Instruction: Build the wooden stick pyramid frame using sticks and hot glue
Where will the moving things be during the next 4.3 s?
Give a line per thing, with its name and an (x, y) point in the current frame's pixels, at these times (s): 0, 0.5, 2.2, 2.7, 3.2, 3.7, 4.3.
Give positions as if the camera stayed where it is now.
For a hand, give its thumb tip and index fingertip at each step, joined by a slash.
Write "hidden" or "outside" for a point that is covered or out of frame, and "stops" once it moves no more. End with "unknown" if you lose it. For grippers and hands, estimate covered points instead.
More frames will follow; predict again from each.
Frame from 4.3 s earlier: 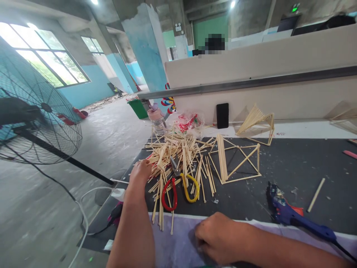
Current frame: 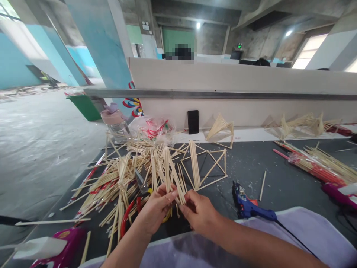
bunch of wooden sticks: (173, 176) (172, 179) (180, 181) (167, 194) stops
left hand: (177, 193)/(176, 191) (179, 194)/(181, 193) (142, 180)/(138, 171) (147, 179)/(145, 170) (147, 180)/(147, 181) (145, 179)/(146, 179) (151, 179)/(147, 179)
right hand: (183, 208)/(186, 207) (181, 207)/(178, 214) (181, 206)/(179, 205) (180, 218)/(176, 220) (184, 205)/(182, 209) stops

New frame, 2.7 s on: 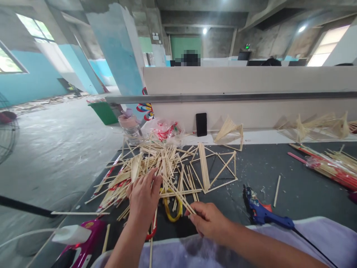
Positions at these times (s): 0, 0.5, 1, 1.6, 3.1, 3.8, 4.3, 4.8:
bunch of wooden sticks: (177, 194) (177, 194) (176, 194) (177, 194) (193, 190) (191, 188) (183, 189) (184, 191)
left hand: (159, 178)/(157, 170) (159, 179)/(159, 180) (157, 178)/(158, 178) (162, 178)/(159, 179) (176, 184)/(173, 193) (177, 181)/(173, 173) (164, 176)/(156, 165) (164, 179)/(158, 170)
right hand: (190, 217)/(186, 219) (194, 205)/(192, 209) (195, 202)/(192, 209) (196, 205)/(191, 209) (217, 193)/(216, 201) (216, 196)/(210, 196) (214, 189)/(212, 195) (213, 187)/(213, 196)

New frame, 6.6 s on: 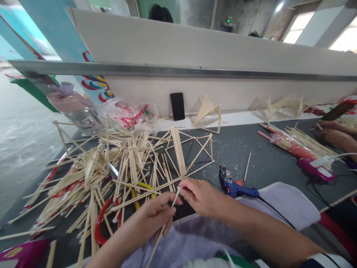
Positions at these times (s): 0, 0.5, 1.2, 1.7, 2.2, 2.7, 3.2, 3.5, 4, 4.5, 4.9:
single wooden stick: (164, 226) (169, 227) (167, 228) (167, 229) (164, 231) (165, 231) (165, 230) (164, 230) (165, 234) (160, 235) (167, 251)
left hand: (177, 208)/(182, 202) (180, 211)/(185, 213) (177, 210)/(187, 211) (177, 213)/(187, 216) (175, 215)/(183, 224) (174, 215)/(184, 222) (174, 213)/(185, 213) (173, 212)/(183, 216) (176, 218)/(186, 224) (175, 216)/(184, 221) (177, 246)/(186, 263)
right hand: (182, 195)/(178, 191) (185, 199)/(180, 202) (189, 199)/(180, 200) (188, 200)/(182, 204) (195, 204)/(195, 206) (187, 206)/(185, 206) (187, 202)/(186, 203) (187, 201)/(187, 203) (196, 204)/(198, 206) (193, 205)/(192, 207) (203, 229)/(203, 236)

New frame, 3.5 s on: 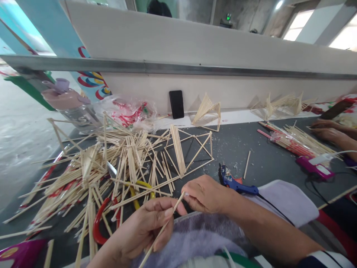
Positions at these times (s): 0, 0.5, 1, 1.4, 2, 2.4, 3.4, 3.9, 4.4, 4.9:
single wooden stick: (163, 229) (164, 233) (159, 234) (166, 249) (163, 237) (167, 230) (169, 230) (169, 231) stops
left hand: (173, 211)/(182, 214) (175, 216)/(185, 222) (174, 215)/(183, 220) (176, 245)/(186, 261) (174, 222)/(182, 232) (174, 212)/(182, 216) (177, 212)/(183, 216) (178, 212)/(184, 218) (177, 216)/(185, 227) (175, 218)/(184, 230)
right hand: (186, 199)/(187, 201) (196, 202)/(197, 204) (192, 203)/(192, 205) (203, 227)/(203, 234) (193, 208)/(195, 217) (189, 199)/(183, 216) (185, 196)/(181, 200) (184, 196)/(183, 201) (187, 198)/(181, 203) (190, 205)/(183, 212)

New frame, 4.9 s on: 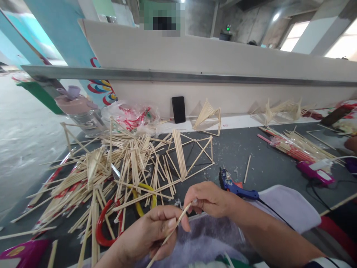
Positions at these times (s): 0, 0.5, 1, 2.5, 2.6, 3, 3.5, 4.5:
single wooden stick: (170, 234) (171, 245) (169, 214) (156, 228) (162, 229) (152, 215) (158, 216) (164, 209)
left hand: (176, 219)/(185, 231) (178, 234)/(186, 250) (180, 217)/(182, 208) (166, 186)/(172, 182) (173, 187)/(178, 184) (157, 181)/(162, 177) (162, 183)/(167, 179) (150, 181)/(151, 179)
right hand: (191, 206)/(185, 213) (191, 218)/(187, 225) (182, 229)/(193, 226) unknown

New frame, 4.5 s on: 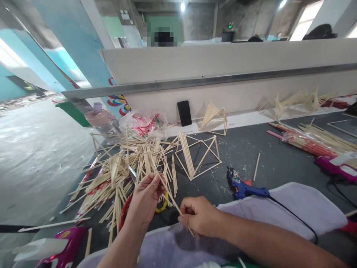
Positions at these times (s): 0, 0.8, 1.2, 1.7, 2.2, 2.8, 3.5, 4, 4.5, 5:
single wooden stick: (174, 203) (175, 196) (174, 199) (171, 196) (184, 196) (169, 190) (170, 187) (174, 191) (177, 195) (177, 186)
left hand: (161, 177)/(162, 176) (163, 177)/(161, 175) (161, 179)/(158, 174) (157, 179)/(156, 177) (181, 194)/(183, 189) (165, 181)/(165, 182) (176, 188)/(176, 191) (178, 188)/(177, 194) (178, 188)/(176, 192) (183, 186)/(180, 188)
right hand: (179, 222)/(183, 219) (182, 215)/(186, 218) (184, 217)/(187, 221) (183, 217)/(183, 221) (184, 200)/(184, 209) (181, 209)/(181, 213) (184, 207)/(184, 216) (184, 209)/(185, 221) (188, 212)/(187, 219) (254, 191)/(242, 178)

